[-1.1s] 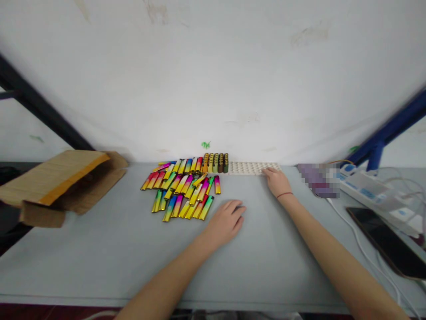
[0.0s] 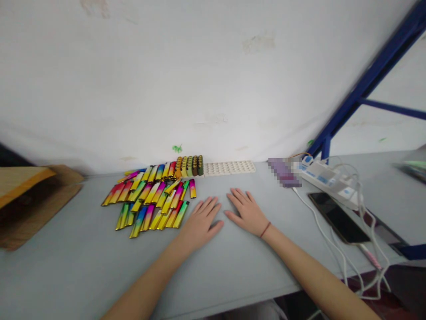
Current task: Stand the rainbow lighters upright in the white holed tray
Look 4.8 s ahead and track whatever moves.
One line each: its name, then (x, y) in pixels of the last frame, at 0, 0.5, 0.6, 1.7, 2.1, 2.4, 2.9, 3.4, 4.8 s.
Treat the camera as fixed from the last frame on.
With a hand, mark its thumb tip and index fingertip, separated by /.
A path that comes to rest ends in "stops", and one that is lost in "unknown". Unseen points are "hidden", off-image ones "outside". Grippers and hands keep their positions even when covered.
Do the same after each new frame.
white holed tray: (242, 166) (242, 166) (242, 166) (242, 168) (239, 201) (217, 206) (224, 203) stops
green and gold lighter: (181, 214) (181, 214) (181, 214) (181, 214) (181, 214) (181, 214) (181, 214) (191, 212) (190, 194)

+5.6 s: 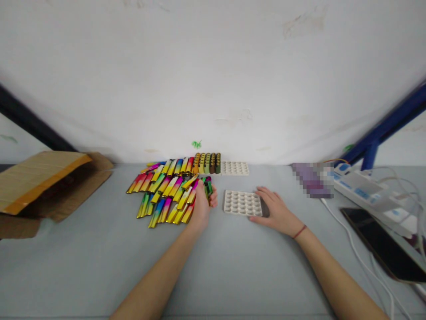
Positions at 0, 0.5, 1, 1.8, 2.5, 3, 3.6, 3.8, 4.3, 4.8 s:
green and gold lighter: (209, 189) (235, 187) (254, 192) stops
magenta and gold lighter: (208, 180) (208, 180) (208, 180) (208, 180) (208, 180) (213, 184) (213, 184) (213, 184) (215, 181) (219, 181)
left hand: (205, 177)/(212, 190) (231, 187)/(232, 182) (253, 192)/(255, 189) (252, 194)/(247, 185) (210, 184)/(205, 185) (212, 186)/(207, 185) (212, 185)/(208, 185) (212, 186)/(209, 184) (213, 185)/(211, 183) (217, 183)/(215, 181)

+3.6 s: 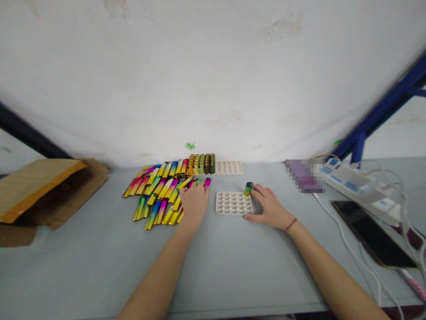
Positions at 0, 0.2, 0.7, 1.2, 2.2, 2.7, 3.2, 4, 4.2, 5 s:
magenta and gold lighter: (207, 184) (207, 184) (210, 182) (212, 181) (211, 182) (206, 181) (204, 189) (208, 192) stops
left hand: (207, 186)/(204, 186) (207, 186)/(204, 185) (207, 185)/(206, 184) (211, 183)/(210, 181) (211, 184)/(207, 170) (211, 181)/(210, 181) (201, 176)/(210, 192) (205, 177)/(215, 195) (209, 181)/(212, 198) (209, 184)/(212, 198)

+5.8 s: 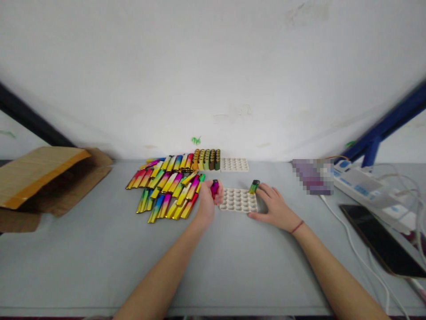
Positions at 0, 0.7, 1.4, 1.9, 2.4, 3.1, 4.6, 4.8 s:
magenta and gold lighter: (214, 188) (213, 189) (223, 187) (243, 186) (253, 187) stops
left hand: (214, 179)/(216, 194) (212, 179)/(215, 193) (229, 190)/(224, 182) (249, 189)/(242, 184) (254, 190)/(253, 184) (253, 192)/(252, 186) (199, 184)/(191, 185) (197, 183)/(193, 186)

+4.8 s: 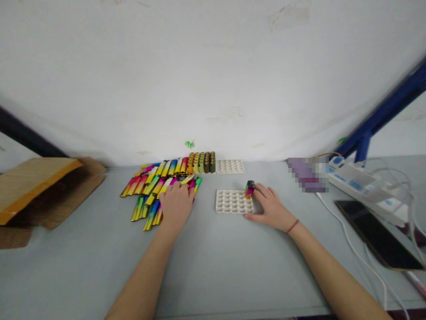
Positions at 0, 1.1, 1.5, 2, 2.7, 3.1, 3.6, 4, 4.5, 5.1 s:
pink and gold lighter: (191, 187) (200, 200) (203, 201) (203, 201) (222, 194) (243, 196) (247, 196) stops
green and gold lighter: (197, 184) (197, 184) (197, 184) (197, 184) (197, 184) (197, 184) (197, 184) (197, 184) (206, 186) (206, 189)
left hand: (193, 187)/(189, 190) (200, 182)/(205, 206) (202, 189)/(206, 205) (202, 190)/(205, 206) (223, 194)/(226, 191) (244, 197)/(247, 193) (246, 201)/(250, 191) (202, 185)/(202, 184) (204, 190)/(205, 183) (207, 180)/(210, 183)

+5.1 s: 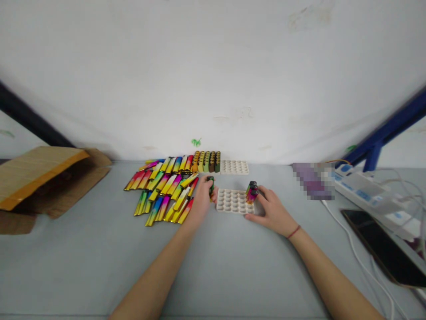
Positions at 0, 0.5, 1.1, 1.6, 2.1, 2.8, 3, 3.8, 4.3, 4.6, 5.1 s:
green and gold lighter: (211, 188) (204, 188) (205, 189) (203, 189) (240, 200) (249, 202) (252, 202) stops
silver and gold lighter: (189, 180) (189, 180) (189, 180) (189, 180) (189, 180) (189, 180) (189, 180) (191, 178) (200, 174) (211, 185) (209, 189)
left hand: (212, 179)/(214, 182) (203, 178)/(205, 193) (202, 178)/(207, 193) (200, 180)/(205, 193) (241, 203)/(243, 197) (251, 207)/(253, 199) (250, 206)/(254, 198) (192, 178)/(188, 178) (207, 175)/(201, 170) (217, 183)/(215, 182) (206, 176)/(213, 193)

